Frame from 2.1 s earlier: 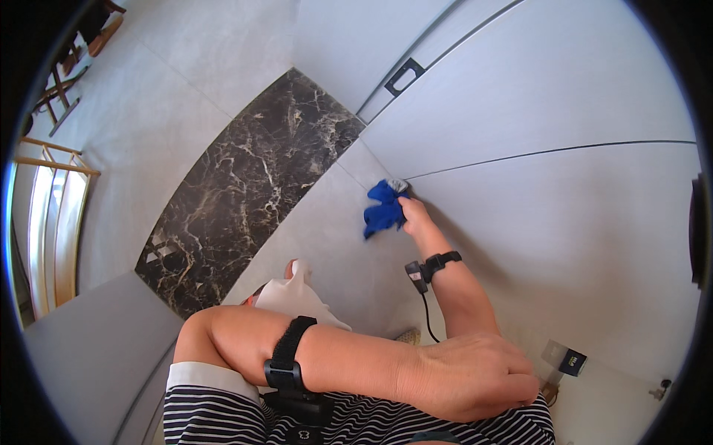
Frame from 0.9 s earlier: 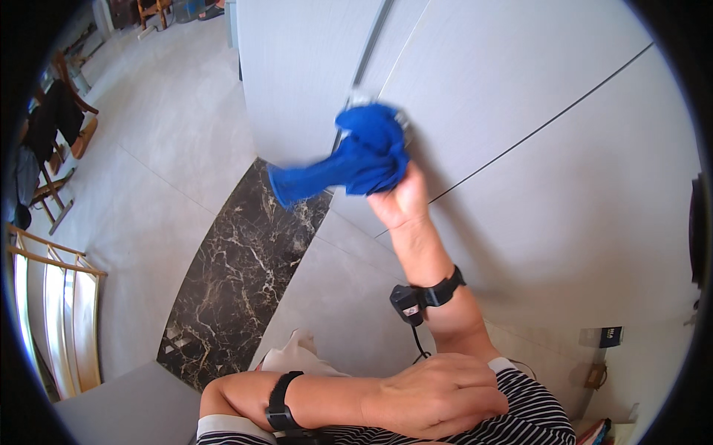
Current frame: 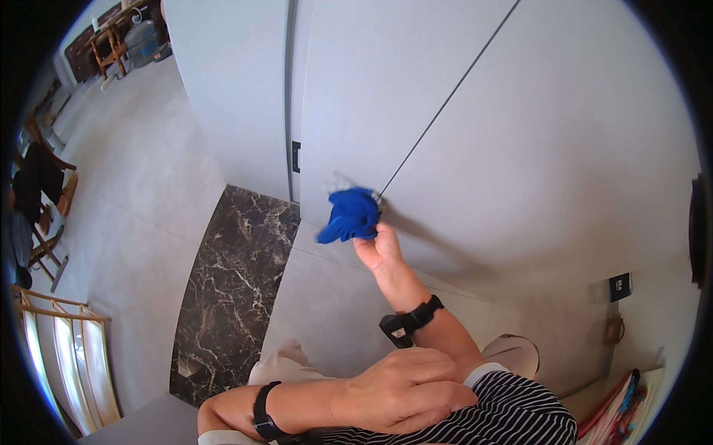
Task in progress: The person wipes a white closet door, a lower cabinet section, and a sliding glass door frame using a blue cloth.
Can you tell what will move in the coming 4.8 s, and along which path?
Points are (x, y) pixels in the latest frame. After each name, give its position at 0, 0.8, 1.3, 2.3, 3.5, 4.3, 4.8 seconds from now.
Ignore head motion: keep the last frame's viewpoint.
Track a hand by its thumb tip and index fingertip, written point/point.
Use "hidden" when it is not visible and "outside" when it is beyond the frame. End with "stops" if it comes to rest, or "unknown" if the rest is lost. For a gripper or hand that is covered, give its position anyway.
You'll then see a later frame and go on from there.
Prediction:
blue and gray cleaning cloth bundle: (353, 214) (372, 215) (361, 254) (360, 235) (436, 228) (407, 261) (432, 250)
left hand: (452, 403)/(465, 393) (456, 394)/(473, 383) (460, 377)/(473, 367) (458, 387)/(470, 377) (469, 385)/(482, 375) (462, 387)/(478, 380) (460, 395)/(474, 393)
right hand: (368, 211)/(361, 199) (399, 215)/(389, 204) (378, 250)/(374, 246) (380, 228)/(376, 225) (476, 238)/(467, 221) (426, 261)/(423, 256) (452, 253)/(447, 245)

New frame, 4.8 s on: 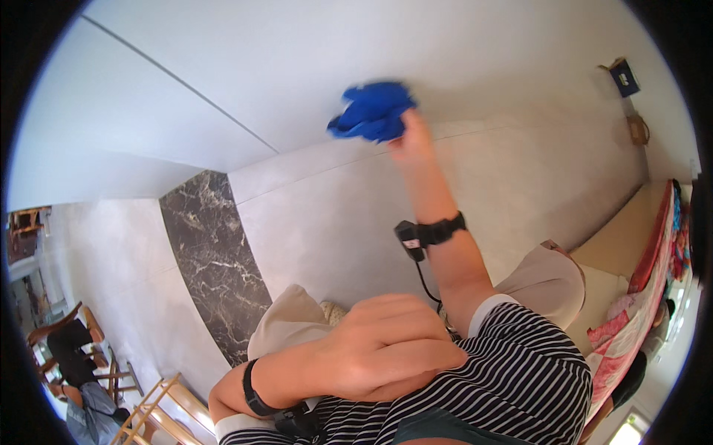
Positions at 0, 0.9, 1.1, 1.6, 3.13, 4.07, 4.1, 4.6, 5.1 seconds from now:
blue and gray cleaning cloth bundle: (374, 111) (428, 132) (352, 149) (524, 72) (361, 120) (332, 81) (328, 64) hidden (338, 139)
left hand: (439, 355)/(459, 353) (432, 347)/(450, 350) (435, 336)/(454, 337) (432, 350)/(453, 351) (441, 362)/(459, 365) (443, 375)/(461, 376) (442, 376)/(460, 375) (450, 357)/(463, 355) (360, 245)/(317, 190)
right hand: (402, 101)/(391, 95) (427, 131)/(435, 126) (364, 139)/(359, 134) (557, 68)/(553, 63) (371, 90)/(380, 84) (349, 54)/(338, 34) (349, 37)/(338, 16) unknown

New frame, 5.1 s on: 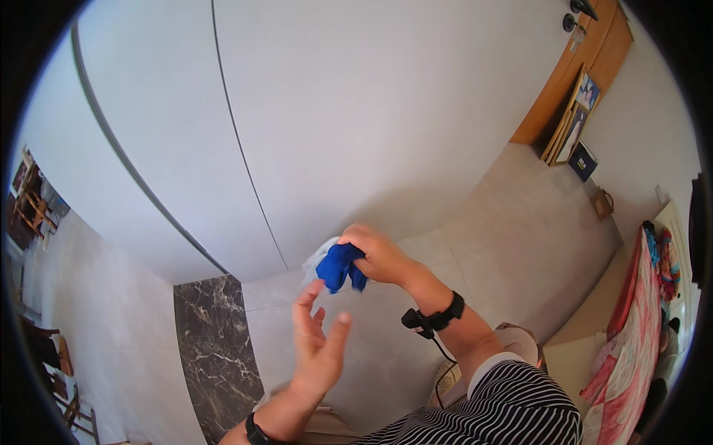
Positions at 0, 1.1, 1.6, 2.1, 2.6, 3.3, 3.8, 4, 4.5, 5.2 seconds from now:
blue and gray cleaning cloth bundle: (338, 265) (344, 271) (338, 278) (525, 69) (416, 213) (494, 68) (392, 207) (447, 124) (400, 172) (355, 101)
left hand: (351, 320)/(328, 286) (323, 289)/(319, 274) (306, 303)/(313, 273) (351, 312)/(354, 290) (376, 315)/(385, 299) (370, 315)/(380, 304) (382, 323)/(395, 313) (368, 326)/(381, 316) (367, 328)/(379, 319) (386, 329)/(400, 319)
right hand: (356, 257)/(341, 245) (373, 261)/(361, 252) (351, 280)/(348, 247) (501, 132)/(508, 122) (417, 214)/(425, 203) (485, 89)/(508, 72) (407, 192)/(406, 193) (456, 110)/(458, 112) (398, 175)/(403, 170) (362, 127)/(367, 105)

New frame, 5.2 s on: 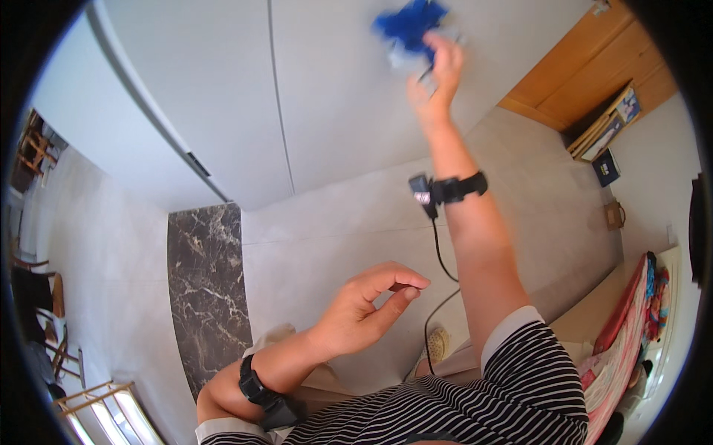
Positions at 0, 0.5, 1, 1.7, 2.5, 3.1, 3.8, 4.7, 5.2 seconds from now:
blue and gray cleaning cloth bundle: (413, 32) (358, 148) (398, 37) (442, 8) (339, 88) (316, 202) (297, 131) (252, 221) (306, 212)
left hand: (407, 293)/(425, 286) (408, 298)/(426, 292) (407, 298)/(424, 294) (408, 304)/(425, 299) (410, 315)/(429, 308) (424, 320)/(441, 314) (428, 312)/(437, 311) (396, 283)/(402, 276) (372, 239)/(370, 221)
right hand: (415, 61)/(427, 39) (371, 139)/(373, 140) (399, 51)/(406, 35) (449, 20)/(458, 5) (355, 68)/(360, 56) (322, 189)/(321, 176) (322, 139)/(315, 122) (264, 208)/(262, 202) (309, 190)/(299, 202)

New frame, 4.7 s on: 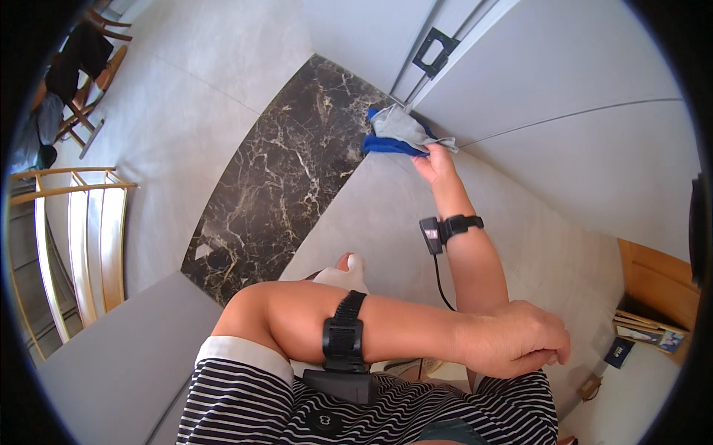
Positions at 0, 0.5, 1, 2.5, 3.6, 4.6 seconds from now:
blue and gray cleaning cloth bundle: (399, 131) (491, 196) (432, 161) (188, 174) (136, 296) (131, 298)
left hand: (547, 360)/(556, 360) (544, 297)/(554, 282) (530, 270)/(539, 248) (328, 216)/(332, 202) (210, 318)/(186, 291) (216, 333)/(195, 301)
right hand: (422, 132)/(422, 124) (516, 187)/(489, 180) (444, 137)/(425, 136) (176, 165)/(176, 158) (144, 305)/(134, 302) (141, 300)/(130, 296)

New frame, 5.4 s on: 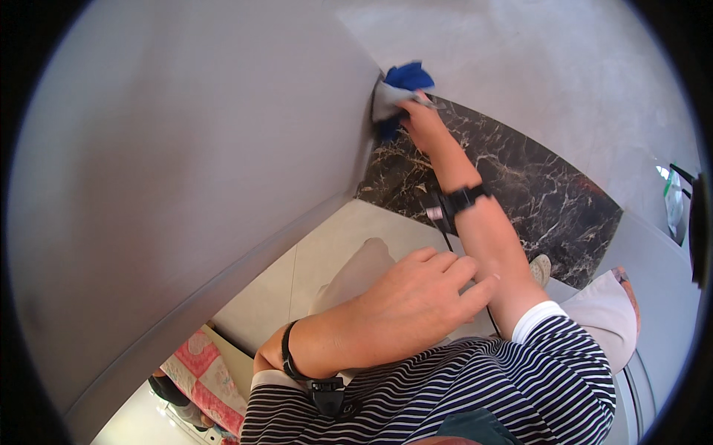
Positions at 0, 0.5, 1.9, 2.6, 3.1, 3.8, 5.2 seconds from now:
blue and gray cleaning cloth bundle: (399, 97) (374, 157) (350, 183) (348, 176) (356, 171) (343, 173) (352, 164)
left hand: (461, 319)/(490, 281) (478, 319)/(504, 293) (505, 324)/(525, 303) (505, 324)/(516, 308) (511, 324)/(519, 311) (507, 331)/(519, 316) (500, 324)/(515, 311)
right hand: (393, 102)/(394, 87) (364, 166)/(369, 162) (338, 190)/(340, 181) (345, 184)/(350, 174) (343, 181)/(360, 168) (336, 185)/(344, 168) (330, 178)/(348, 162)

